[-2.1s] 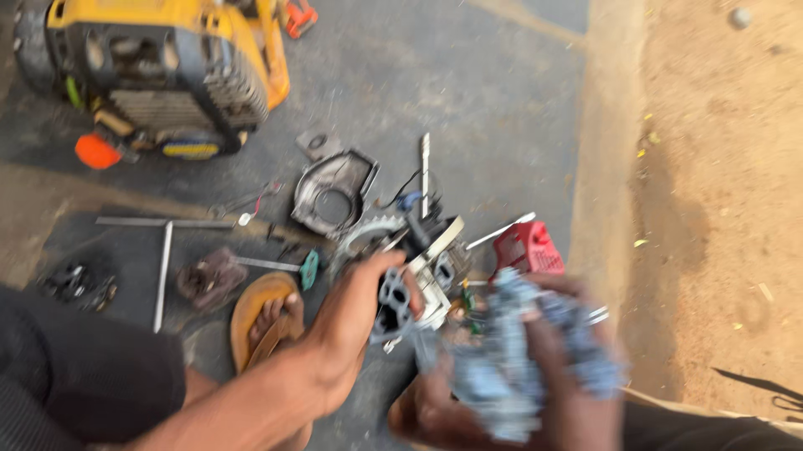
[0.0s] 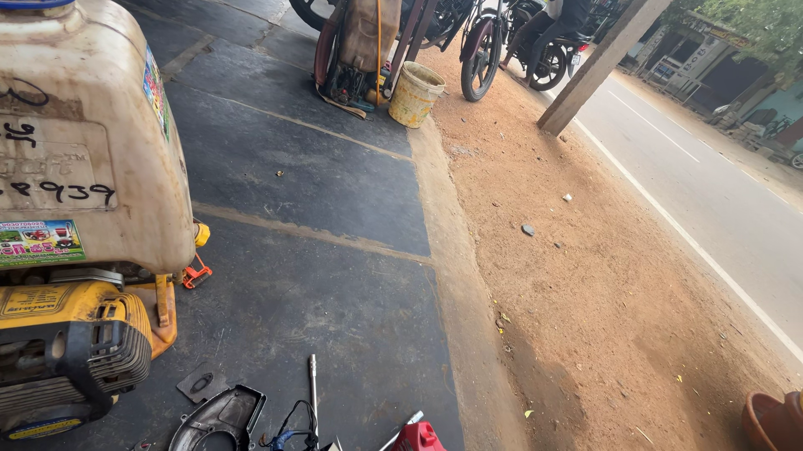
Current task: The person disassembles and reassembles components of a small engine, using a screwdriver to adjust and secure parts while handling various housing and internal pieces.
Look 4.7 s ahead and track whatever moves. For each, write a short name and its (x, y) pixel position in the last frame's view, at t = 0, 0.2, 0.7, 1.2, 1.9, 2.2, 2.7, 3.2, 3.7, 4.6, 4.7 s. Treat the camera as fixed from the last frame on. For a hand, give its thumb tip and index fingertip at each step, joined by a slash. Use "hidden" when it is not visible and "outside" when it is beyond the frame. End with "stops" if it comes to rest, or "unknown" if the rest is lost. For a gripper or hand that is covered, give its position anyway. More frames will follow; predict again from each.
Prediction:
left hand: (246, 418)/(250, 442) (247, 415)/(251, 441) (266, 419)/(281, 449) outside outside outside outside outside outside outside outside

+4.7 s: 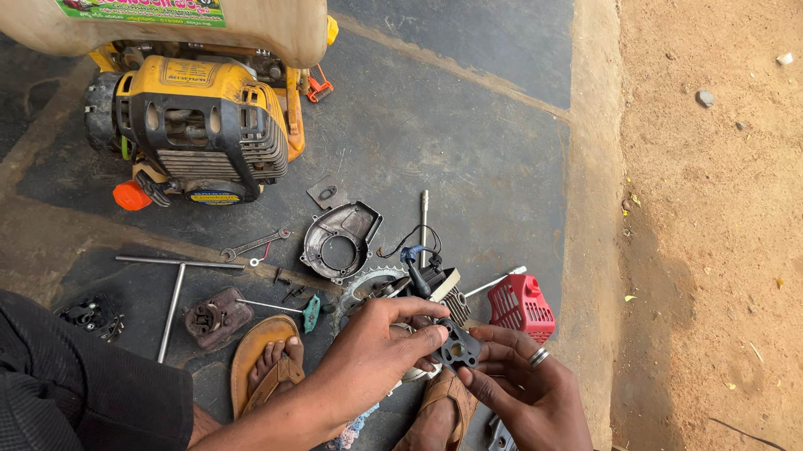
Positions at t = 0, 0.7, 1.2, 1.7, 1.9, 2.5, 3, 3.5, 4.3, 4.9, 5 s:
black plastic intake manifold: (457, 347) (529, 314) (457, 314) (456, 307) (460, 305) (465, 304) (464, 310) (462, 318) (456, 313) (446, 304) (445, 303)
small silver engine block: (420, 307) (420, 307) (420, 307) (420, 307) (420, 307) (420, 307) (420, 307) (408, 307) (392, 306) (400, 302) (405, 298)
left hand: (443, 335)/(451, 319) (459, 307)/(466, 281) (426, 263)/(440, 273) (424, 266)/(437, 273) (426, 270)/(437, 278) (430, 271)/(441, 279) (435, 276)/(442, 283) (436, 283)/(443, 292) (422, 321)/(438, 293) (420, 304)/(442, 277) (422, 312)/(440, 275)
right hand: (464, 373)/(473, 330) (536, 345)/(534, 325) (471, 334)/(471, 323) (463, 326)/(467, 318) (473, 320)/(473, 315) (480, 317)/(472, 314) (467, 320)/(468, 311) (460, 327)/(466, 314) (453, 327)/(468, 298) (444, 319)/(453, 290) (442, 317)/(449, 288)

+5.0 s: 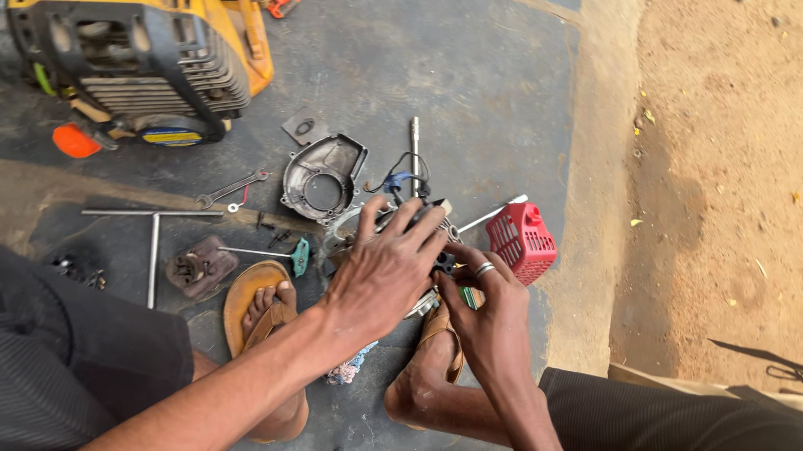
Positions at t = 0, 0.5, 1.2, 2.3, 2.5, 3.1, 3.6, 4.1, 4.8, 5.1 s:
black plastic intake manifold: (444, 262) (444, 258) (447, 256) (455, 256) (461, 256) (465, 262) (470, 259) (467, 261) stops
small silver engine block: (399, 257) (404, 251) (417, 247) (423, 250) (421, 251) (415, 252) (413, 261) stops
left hand: (418, 271)/(438, 229) (428, 277)/(440, 231) (417, 266)/(439, 228) (430, 269)/(446, 228) (432, 274)/(449, 222) (437, 273)/(460, 223) (457, 276)/(468, 230) (461, 264)/(478, 230) (460, 262)/(467, 252) (456, 255)/(459, 245)
right hand: (441, 277)/(449, 244) (441, 277)/(454, 246) (447, 278)/(458, 247) (455, 277)/(462, 246) (470, 275)/(472, 247) (494, 284)/(473, 262) (498, 270)/(486, 256) (498, 268)/(483, 259) (498, 267)/(491, 265) (492, 279)/(487, 262)

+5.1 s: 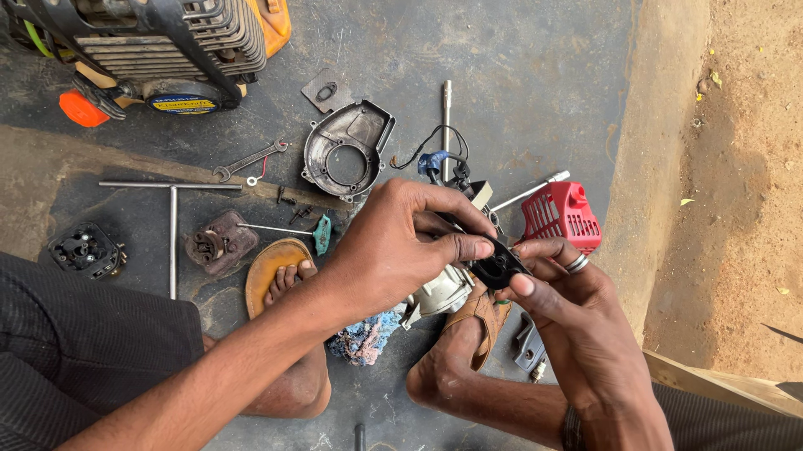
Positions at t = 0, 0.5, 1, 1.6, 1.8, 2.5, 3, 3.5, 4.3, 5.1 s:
black plastic intake manifold: (496, 261) (491, 260) (484, 247) (489, 250) (488, 245) (490, 243) (488, 252) (481, 232) (493, 238) (497, 239)
small silver engine block: (440, 271) (440, 271) (440, 271) (440, 271) (440, 271) (440, 271) (440, 271) (440, 271) (440, 271) (420, 275)
left hand: (488, 251)/(493, 238) (479, 252)/(494, 228) (475, 270)/(499, 227) (479, 277)/(508, 244) (475, 264)/(488, 218) (479, 255)/(492, 221) (479, 243)/(492, 227) (469, 214)/(489, 208) (495, 234)/(490, 211) (477, 212)/(485, 212)
right hand: (528, 276)/(522, 255) (517, 288)/(518, 258) (501, 294)/(516, 256) (498, 283)/(507, 241) (501, 280)/(511, 241) (493, 280)/(511, 231) (495, 282)/(509, 235) (490, 271)/(506, 234) (530, 251)/(517, 224) (500, 248)/(488, 233)

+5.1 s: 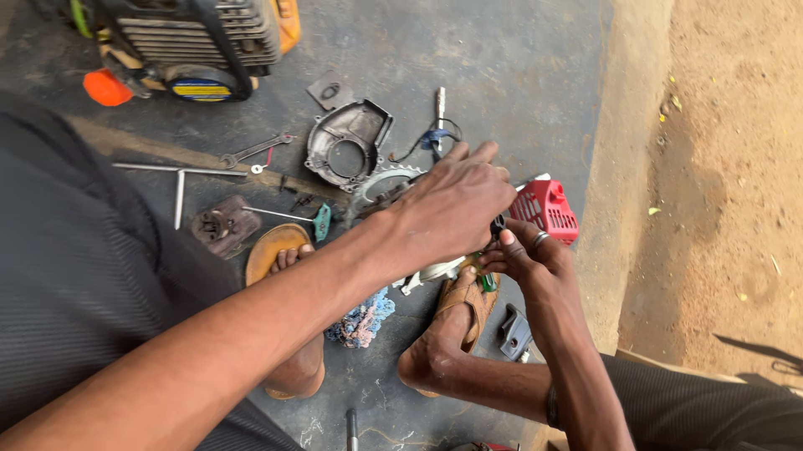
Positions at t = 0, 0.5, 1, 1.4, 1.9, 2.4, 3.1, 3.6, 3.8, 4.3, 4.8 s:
teal T-handle screwdriver: (312, 222) (312, 222) (312, 222) (312, 222) (312, 222) (312, 222) (312, 222) (312, 222) (312, 222) (312, 222) (371, 229)
left hand: (483, 199)/(489, 201) (476, 204)/(479, 203) (488, 187)/(493, 195) (501, 200)/(507, 187) (499, 200)/(515, 196) (492, 203)/(515, 198) (503, 234)/(505, 203) (492, 193)/(499, 205) (482, 196)/(501, 208) (488, 189)/(509, 206) (475, 194)/(499, 213)
right hand: (502, 233)/(489, 223) (503, 228)/(502, 220) (513, 230)/(506, 224) (521, 224)/(514, 214) (518, 226)/(507, 219) (509, 229)/(503, 221) (501, 232)/(507, 213) (499, 230)/(503, 208) (521, 227)/(525, 211) (343, 302)/(338, 286) (327, 264)/(323, 220)

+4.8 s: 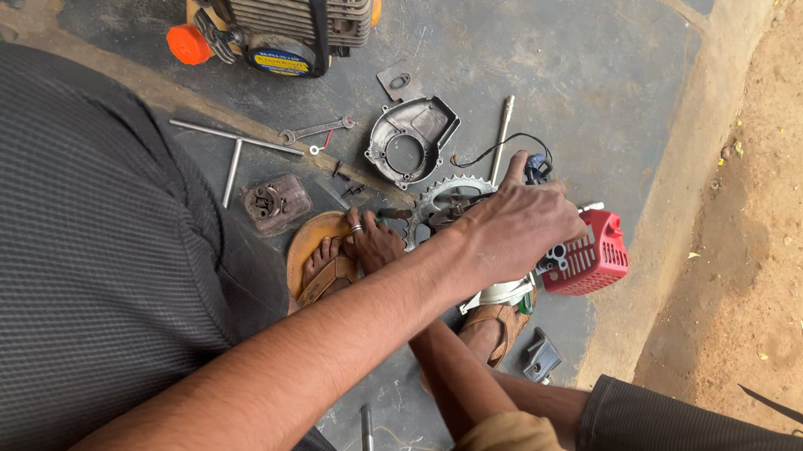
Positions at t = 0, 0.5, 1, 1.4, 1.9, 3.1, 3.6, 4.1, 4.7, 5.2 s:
teal T-handle screwdriver: (424, 238) (521, 266) (682, 314) (659, 290) (656, 278) (648, 281) (644, 286) (651, 295) stops
left hand: (537, 217)/(559, 240) (529, 216)/(566, 240) (525, 223)/(559, 246) (524, 231)/(561, 242) (526, 226)/(559, 247) (523, 221)/(560, 241) (520, 222)/(557, 246) (524, 252)/(553, 248) stops
right hand: (356, 256)/(358, 211) (354, 330)/(343, 283) (655, 317)/(653, 297) (660, 275)/(668, 274) (665, 284)/(674, 244) (688, 305)/(687, 269) (685, 317)/(676, 272) (689, 315)/(684, 268) (666, 309)/(690, 265) (660, 304)/(684, 268)

